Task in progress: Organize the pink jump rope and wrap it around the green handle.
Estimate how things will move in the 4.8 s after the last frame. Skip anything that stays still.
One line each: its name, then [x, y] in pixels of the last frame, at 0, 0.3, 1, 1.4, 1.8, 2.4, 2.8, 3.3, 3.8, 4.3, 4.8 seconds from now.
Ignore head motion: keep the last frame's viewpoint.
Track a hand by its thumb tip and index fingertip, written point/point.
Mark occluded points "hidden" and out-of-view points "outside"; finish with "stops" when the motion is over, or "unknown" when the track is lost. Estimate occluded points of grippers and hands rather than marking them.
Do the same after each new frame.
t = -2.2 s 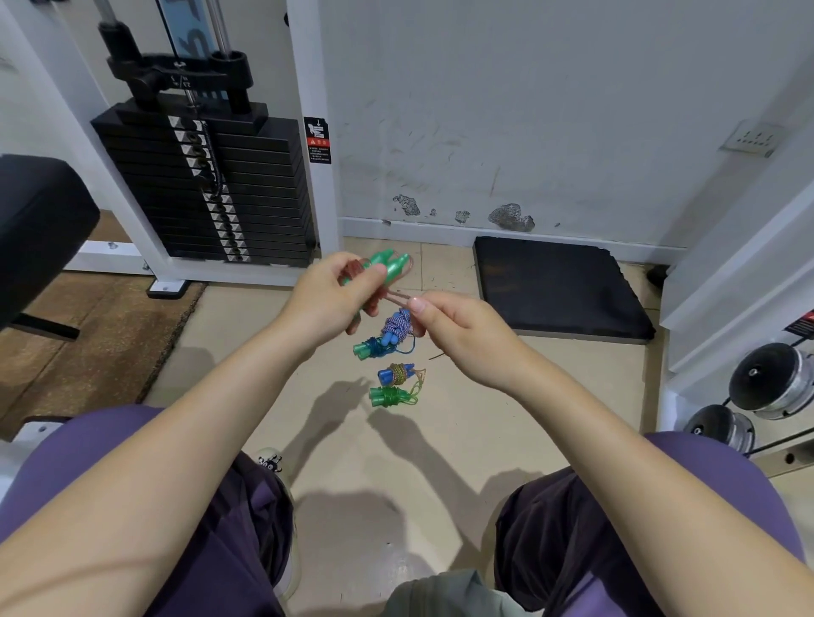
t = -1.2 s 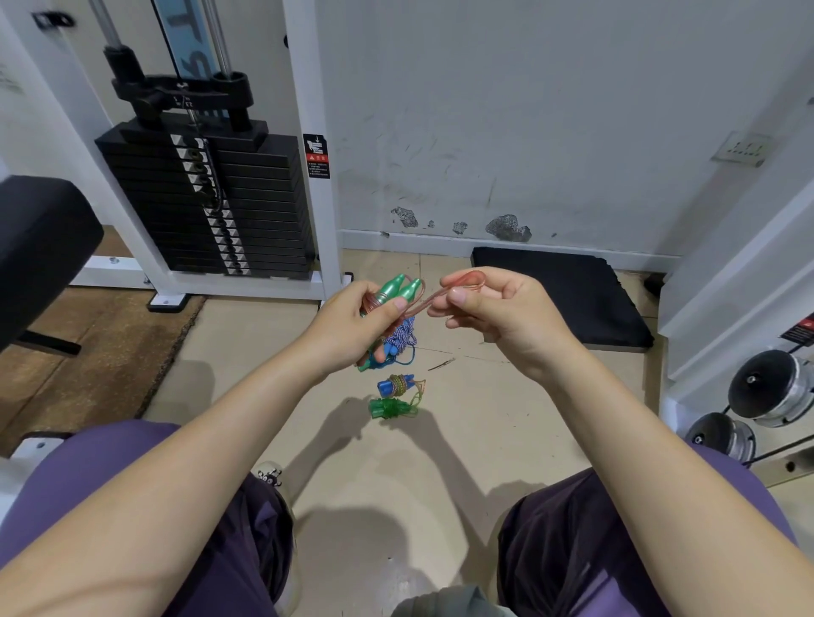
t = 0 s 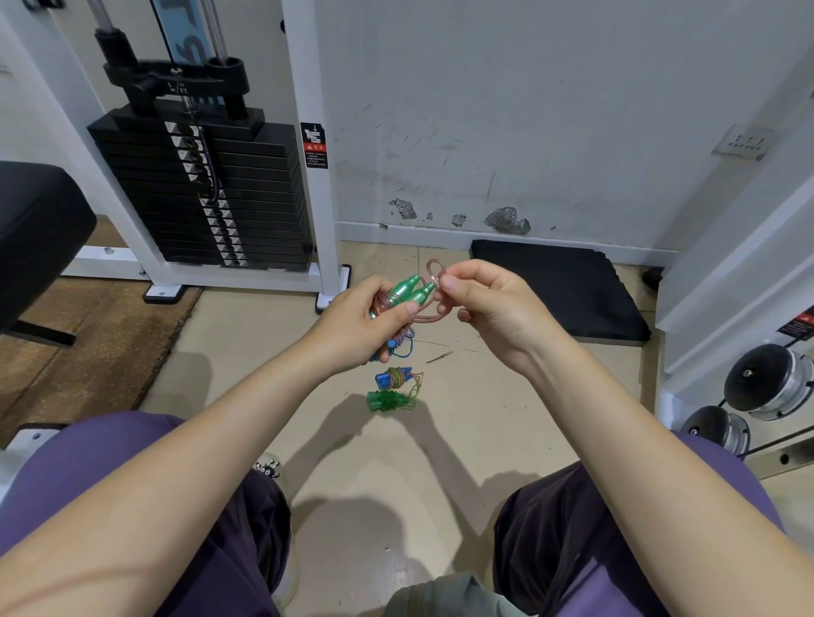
pink jump rope with green handles: [394, 300] [399, 303] [397, 306] [394, 303] [392, 305] [394, 307] [395, 307] [396, 304] [393, 307] [391, 310] [398, 322]
left hand: [415, 301]/[398, 307] [421, 305]/[404, 310] [423, 316]/[402, 310] [423, 312]/[401, 307] [420, 316]/[397, 307] [424, 318]/[400, 309] [426, 315]/[401, 309] [426, 315]/[401, 309] [421, 320]/[402, 313] [407, 298]/[400, 302] [412, 325]/[398, 329]
right hand: [440, 283]/[441, 279] [437, 279]/[434, 279] [431, 303]/[434, 288] [428, 299]/[437, 292] [428, 298]/[441, 295] [430, 296]/[445, 291] [427, 296]/[434, 292] [430, 296]/[436, 295] [426, 300]/[433, 284] [435, 294]/[427, 294] [472, 280]/[469, 286]

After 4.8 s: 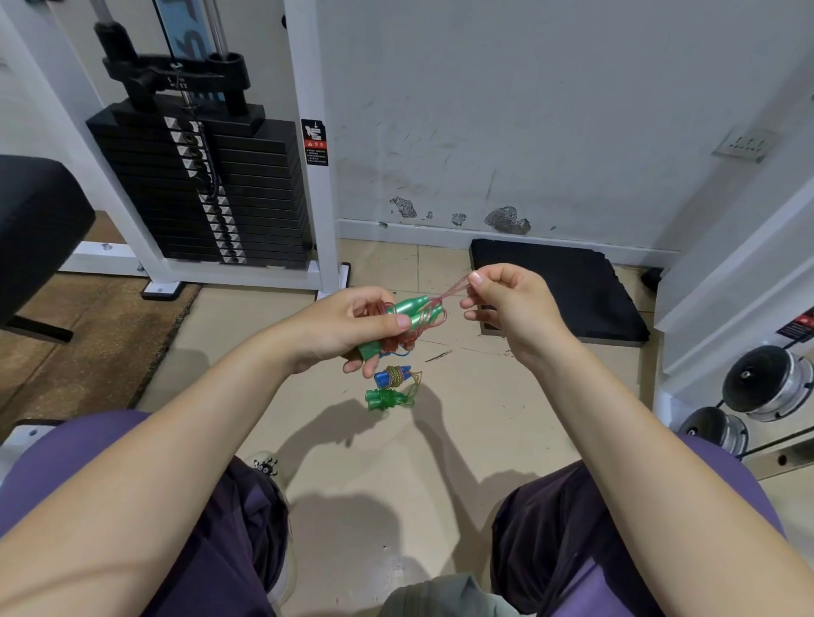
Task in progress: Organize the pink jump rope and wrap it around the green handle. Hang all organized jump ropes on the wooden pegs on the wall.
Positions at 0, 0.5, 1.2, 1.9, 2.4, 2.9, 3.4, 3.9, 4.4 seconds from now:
pink jump rope with green handles: [398, 321] [386, 307] [382, 348] [385, 373] [363, 307] [397, 278] [406, 227] [457, 25] outside
green jump rope with green handles: [387, 399] [387, 399] [387, 399] [411, 383] [448, 285] [500, 220] [461, 218] [532, 22] outside
yellow jump rope with blue handles: [393, 377] [393, 377] [393, 377] [396, 364] [396, 267] [443, 242] [431, 223] [488, 36] outside
left hand: [412, 324]/[398, 328] [393, 310]/[395, 303] [387, 348]/[378, 352] [397, 375]/[395, 360] [409, 270]/[394, 228] [432, 193]/[453, 192] [434, 190]/[430, 203] [472, 4]/[478, 6] outside
right hand: [473, 280]/[469, 285] [463, 272]/[465, 280] [401, 377]/[403, 396] [401, 361]/[398, 368] [407, 253]/[420, 223] [444, 181]/[461, 200] [432, 207]/[442, 210] outside/[508, 9] outside

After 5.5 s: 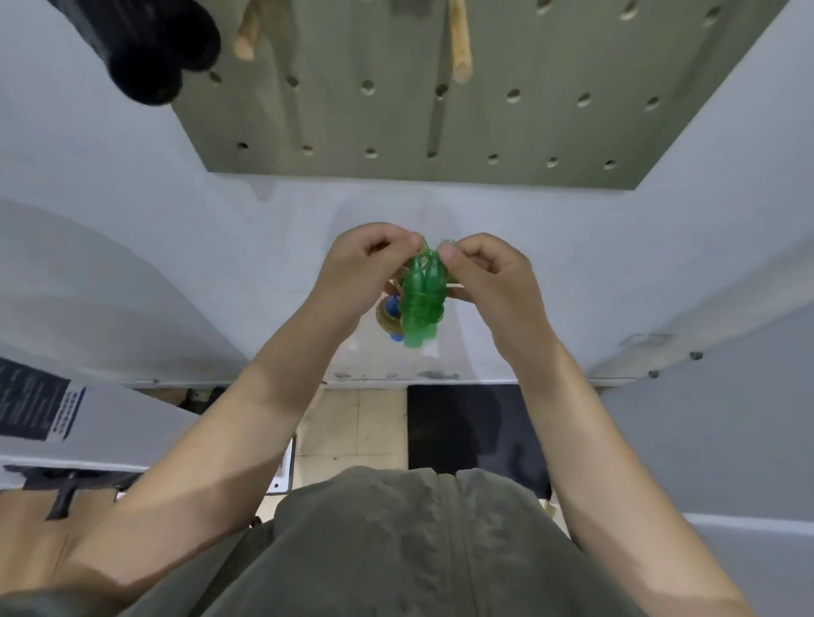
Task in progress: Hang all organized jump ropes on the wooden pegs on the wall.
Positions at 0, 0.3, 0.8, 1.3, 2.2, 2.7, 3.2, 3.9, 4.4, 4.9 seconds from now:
pink jump rope with green handles: [386, 359] [423, 245] [405, 211] [400, 184] [393, 136] [397, 144] [399, 159] [402, 139] [410, 120] [394, 123]
green jump rope with green handles: [422, 295] [459, 253] [462, 236] [447, 196] [446, 116] [453, 87] stops
yellow jump rope with blue handles: [392, 315] [401, 285] [390, 255] [394, 237] [404, 189] [405, 212] [487, 187] [443, 174] [444, 157] [439, 155]
left hand: [414, 241]/[418, 258] [462, 193]/[449, 216] [455, 150]/[436, 168] [470, 139]/[452, 122] [414, 54]/[423, 61] [424, 37]/[440, 42] [452, 71]/[439, 74] [450, 58]/[448, 51] [439, 20]/[436, 14] [429, 12]/outside
right hand: [444, 251]/[446, 266] [458, 217]/[460, 198] [451, 183]/[468, 170] [485, 92]/[485, 125] [469, 10]/[471, 15] [445, 49]/[450, 38] [488, 59]/[489, 62] [477, 43]/[479, 46] outside [448, 31]/[461, 14]

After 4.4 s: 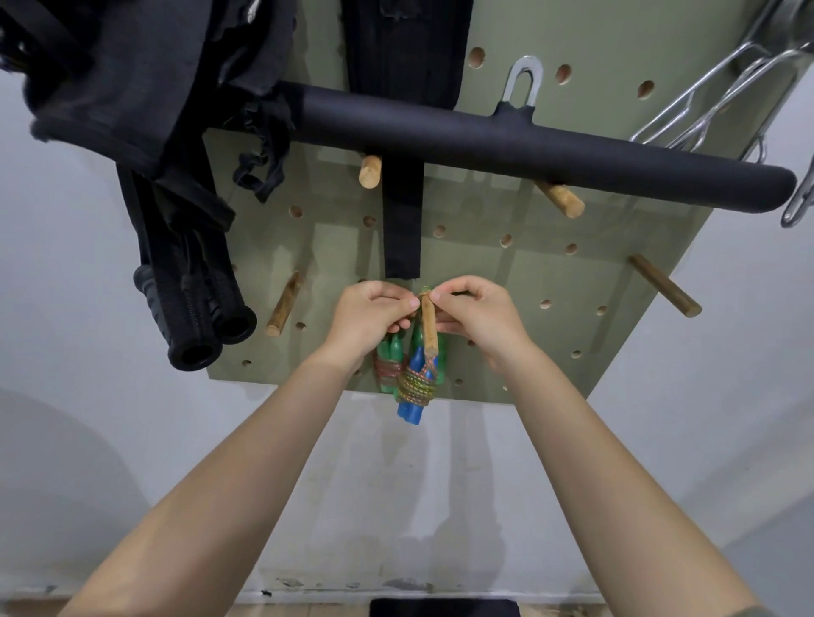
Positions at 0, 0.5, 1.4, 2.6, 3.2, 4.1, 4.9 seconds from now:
pink jump rope with green handles: [389, 366] [376, 393] [403, 395] [392, 367] stops
left hand: [414, 305]/[412, 301] [405, 328]/[403, 313] [421, 333]/[417, 327] [382, 361]/[384, 365] outside outside outside
right hand: [433, 295]/[434, 296] [418, 341]/[426, 332] [437, 349]/[440, 347] [454, 376]/[443, 387] outside outside outside

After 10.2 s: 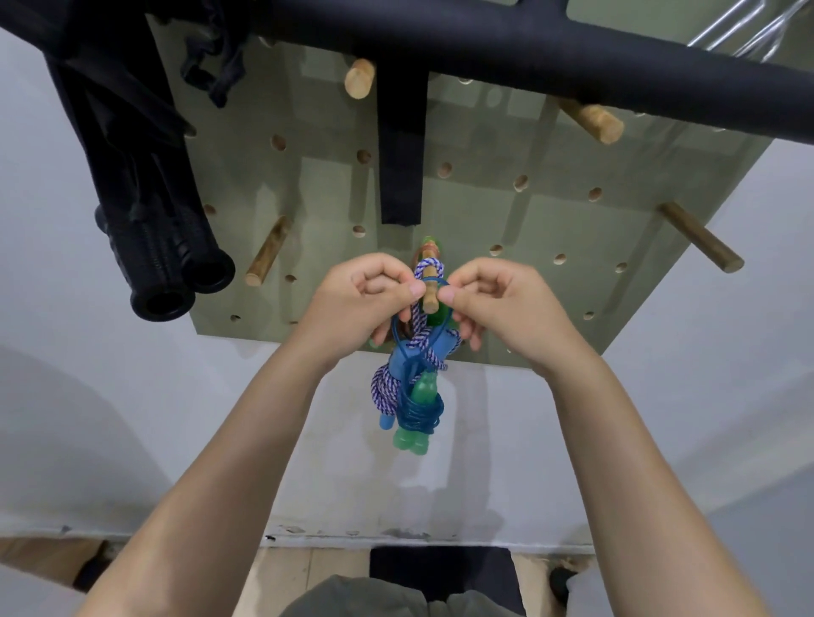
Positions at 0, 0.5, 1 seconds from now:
right hand: [441, 293]/[446, 296] [441, 276]/[446, 283] [446, 284]/[447, 288]

